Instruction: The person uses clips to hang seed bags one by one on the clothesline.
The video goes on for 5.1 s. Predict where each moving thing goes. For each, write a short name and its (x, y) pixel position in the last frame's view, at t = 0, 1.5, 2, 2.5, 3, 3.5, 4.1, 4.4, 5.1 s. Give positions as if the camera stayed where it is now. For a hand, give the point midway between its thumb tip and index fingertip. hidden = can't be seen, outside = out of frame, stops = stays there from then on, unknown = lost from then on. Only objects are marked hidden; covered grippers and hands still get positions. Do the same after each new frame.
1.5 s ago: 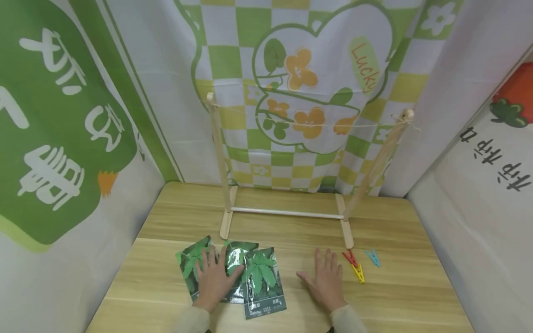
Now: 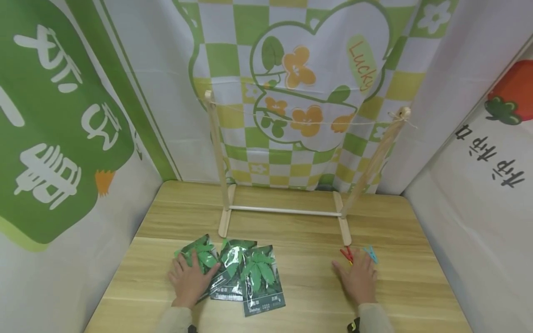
green seed bag: (200, 262) (201, 265) (199, 264) (199, 266) (202, 267) (203, 266) (201, 259) (202, 256) (198, 245)
yellow clip: hidden (353, 265) (354, 266) (354, 265) (357, 265) (359, 264) (355, 258) (354, 254) (354, 245)
left hand: (201, 255) (189, 254) (186, 251) (176, 255) (179, 252) (182, 250) (182, 245) (181, 242) (176, 232)
right hand: (337, 252) (343, 259) (343, 259) (343, 258) (345, 258) (345, 258) (343, 254) (343, 251) (343, 243)

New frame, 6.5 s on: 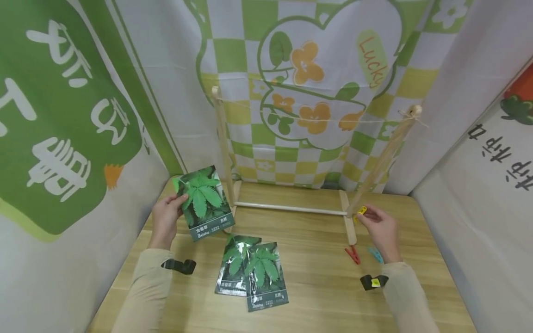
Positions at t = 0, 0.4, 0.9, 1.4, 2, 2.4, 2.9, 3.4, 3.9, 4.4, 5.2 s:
green seed bag: (205, 202) (207, 196) (204, 192) (206, 188) (214, 181) (218, 174) (226, 171) (233, 169) (239, 166) (242, 161) (247, 155)
yellow clip: (361, 212) (357, 204) (354, 199) (350, 192) (345, 175) (342, 167) (334, 154) (324, 141) (315, 132) (311, 118) (284, 107)
left hand: (182, 193) (182, 187) (180, 182) (182, 178) (190, 170) (194, 163) (205, 159) (212, 157) (218, 152) (221, 148) (226, 143)
right hand: (351, 208) (347, 201) (344, 196) (340, 189) (338, 172) (335, 163) (327, 152) (316, 140) (308, 131) (305, 117) (279, 104)

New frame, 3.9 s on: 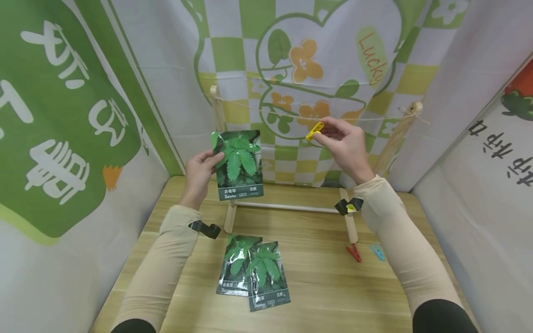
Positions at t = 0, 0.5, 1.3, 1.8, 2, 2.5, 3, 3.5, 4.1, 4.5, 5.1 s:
green seed bag: (238, 166) (241, 161) (246, 155) (249, 149) (250, 149) (252, 147) (252, 149) (256, 147) stops
yellow clip: (315, 130) (311, 116) (283, 106) (268, 103) (262, 106) (257, 111) (259, 114) stops
left hand: (217, 152) (220, 148) (225, 143) (227, 137) (227, 136) (229, 136) (228, 138) (226, 135) (224, 134) (226, 140) (227, 151)
right hand: (308, 129) (304, 116) (278, 103) (262, 97) (256, 101) (252, 105) (255, 107) (259, 107) (263, 115) (273, 124) (287, 139)

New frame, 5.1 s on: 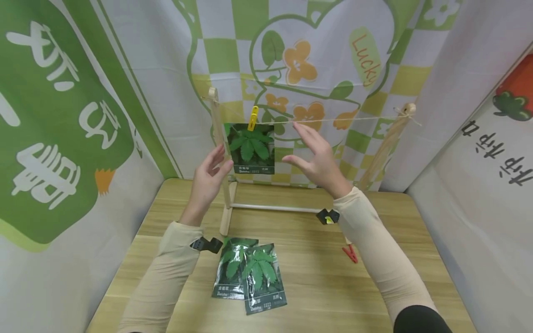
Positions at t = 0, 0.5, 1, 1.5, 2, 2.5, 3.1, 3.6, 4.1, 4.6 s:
left hand: (222, 153) (221, 165) (224, 179) (224, 191) (228, 200) (227, 208) (225, 215) (224, 221) (221, 225) (219, 230)
right hand: (281, 141) (291, 155) (301, 170) (306, 184) (312, 194) (318, 203) (324, 212) (329, 220) (338, 225) (348, 230)

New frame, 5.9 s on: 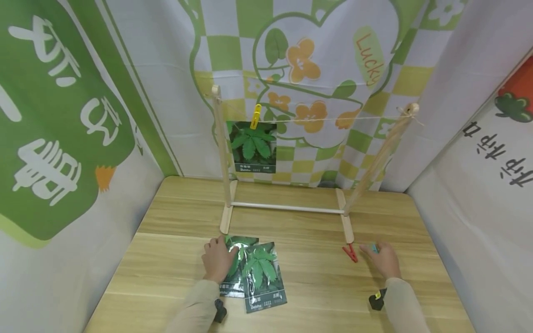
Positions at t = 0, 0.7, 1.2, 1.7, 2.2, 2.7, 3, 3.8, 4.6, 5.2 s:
green seed bag: (236, 266) (237, 266) (237, 269) (236, 269) (234, 269) (232, 268) (226, 267) (215, 262) (214, 259) (218, 254)
blue clip: (375, 248) (372, 248) (370, 248) (371, 247) (370, 246) (370, 245) (367, 245) (367, 239) (366, 231) (365, 226)
left hand: (225, 240) (227, 239) (226, 240) (223, 240) (222, 240) (221, 239) (214, 239) (200, 234) (198, 230) (201, 226)
right hand: (360, 241) (359, 245) (358, 247) (357, 244) (356, 244) (355, 243) (354, 242) (354, 235) (353, 227) (352, 220)

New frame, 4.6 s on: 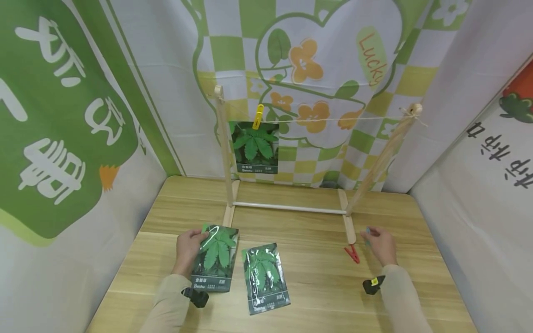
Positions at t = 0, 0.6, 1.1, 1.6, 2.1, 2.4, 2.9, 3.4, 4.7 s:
green seed bag: (216, 258) (220, 254) (224, 248) (230, 242) (236, 231) (240, 227) (243, 221) (248, 214) (257, 196)
blue clip: (368, 232) (367, 226) (367, 222) (368, 218) (369, 215) (369, 212) (368, 208) (369, 205) (365, 182)
left hand: (200, 230) (203, 226) (207, 221) (211, 215) (216, 206) (218, 201) (221, 196) (225, 189) (233, 174)
right hand: (355, 228) (354, 220) (354, 217) (356, 212) (358, 208) (358, 205) (358, 202) (358, 200) (355, 180)

